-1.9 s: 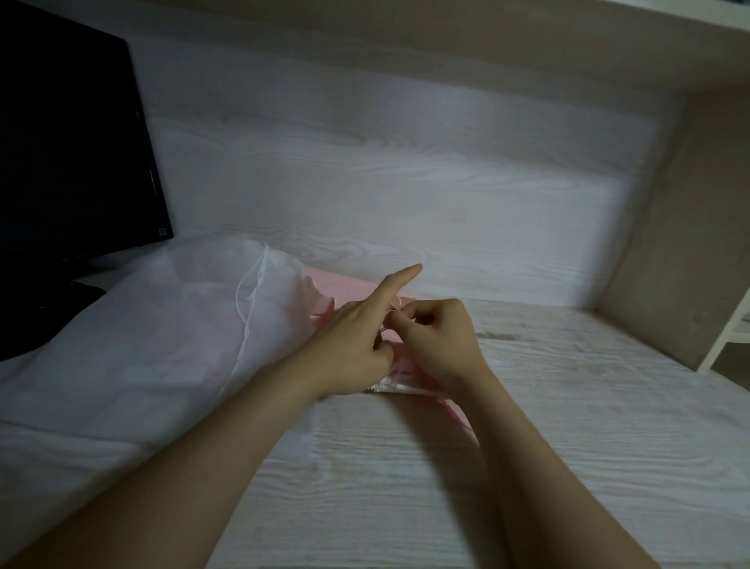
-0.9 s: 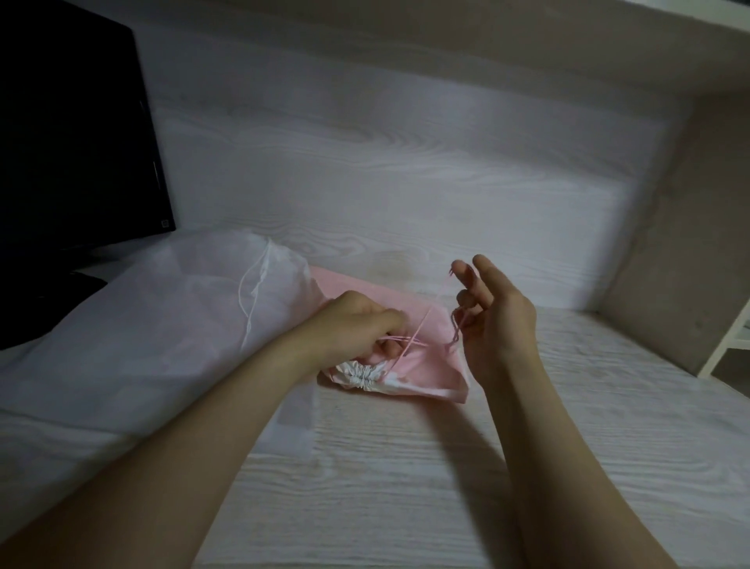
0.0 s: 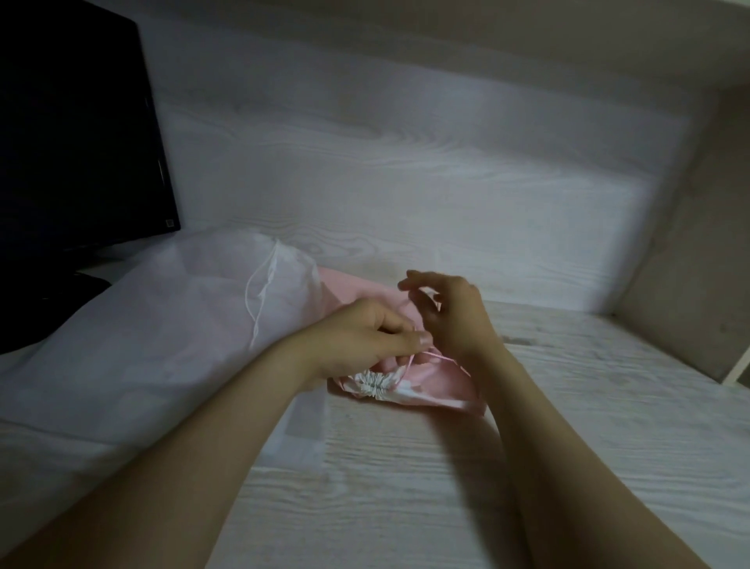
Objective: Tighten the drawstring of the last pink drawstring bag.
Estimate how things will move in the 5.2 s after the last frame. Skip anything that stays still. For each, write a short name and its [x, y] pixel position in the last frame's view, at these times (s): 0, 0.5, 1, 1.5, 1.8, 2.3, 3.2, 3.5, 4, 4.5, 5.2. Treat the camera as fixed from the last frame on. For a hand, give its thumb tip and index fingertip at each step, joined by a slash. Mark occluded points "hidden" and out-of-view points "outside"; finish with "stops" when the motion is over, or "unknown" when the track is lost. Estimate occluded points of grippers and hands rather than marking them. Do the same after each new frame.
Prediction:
pink drawstring bag: [404, 358] [394, 352] [388, 345] [392, 338] [407, 341] [396, 336] [403, 328] [403, 323] [404, 325] [398, 331] [397, 338]
left hand: [429, 339]/[419, 363] [412, 308]/[399, 339] [391, 300]/[386, 335] [374, 325]/[380, 314] [398, 317]/[411, 318] [362, 235]/[352, 262] [381, 324]/[349, 341] [380, 329]/[384, 339] [383, 304]/[371, 326] [395, 279]/[380, 310] [385, 291]/[390, 310]
right hand: [420, 291]/[404, 285] [402, 328]/[400, 306] [383, 330]/[384, 292] [413, 307]/[403, 312] [412, 295]/[403, 308] [416, 291]/[413, 305] [442, 315]/[450, 314] [450, 303]/[436, 304] [426, 294]/[440, 324] [423, 312]/[439, 331] [418, 286]/[411, 306]

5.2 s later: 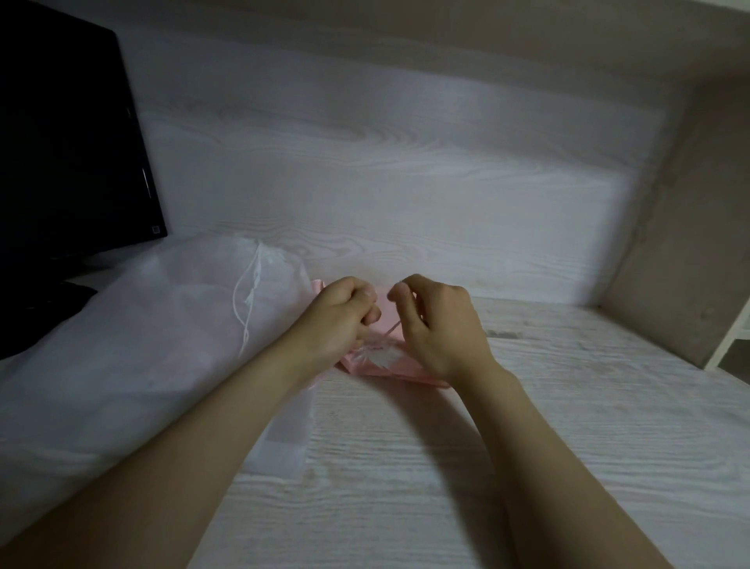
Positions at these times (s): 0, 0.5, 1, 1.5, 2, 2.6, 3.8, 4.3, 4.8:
pink drawstring bag: [381, 336] [379, 341] [386, 350] [395, 345] [400, 335] [376, 349] [378, 343] [384, 335] [382, 338]
left hand: [368, 289]/[373, 308] [377, 298]/[379, 308] [379, 325]/[389, 334] [382, 332]/[391, 341] [396, 340]/[393, 352] [381, 316]/[389, 329] [354, 312]/[376, 303] [368, 274]/[365, 298] [316, 240]/[301, 264]
right hand: [399, 283]/[394, 304] [391, 299]/[400, 305] [402, 303]/[411, 307] [402, 306]/[422, 330] [460, 247]/[448, 268] [391, 318]/[382, 301] [393, 319]/[386, 326] [405, 300]/[400, 311] [403, 300]/[399, 302]

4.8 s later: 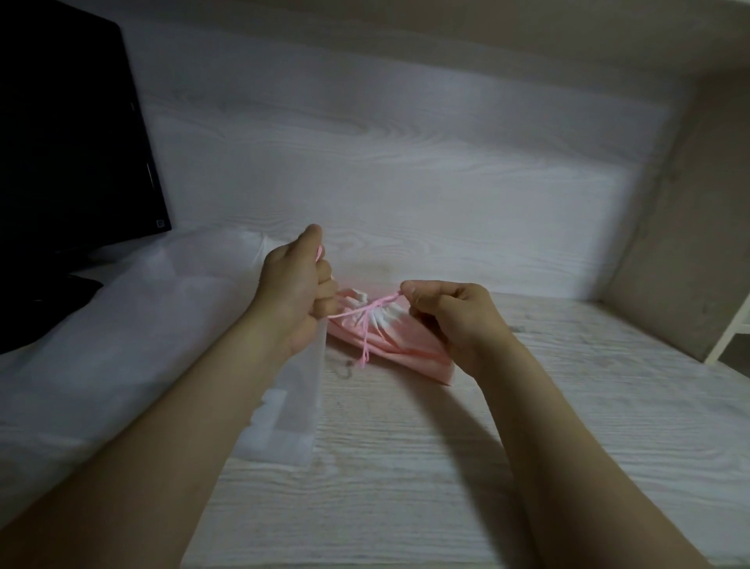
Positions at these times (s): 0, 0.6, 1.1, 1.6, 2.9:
pink drawstring bag: [387, 331] [399, 329] [380, 328] [416, 278] [270, 352]
left hand: [321, 234]/[307, 257] [352, 299]/[346, 296] [357, 320]/[382, 299] [422, 314]/[377, 224] [241, 295]/[257, 236]
right hand: [407, 293]/[403, 295] [462, 306]/[456, 284] [373, 334]/[395, 328] [481, 287]/[473, 251] [301, 332]/[305, 274]

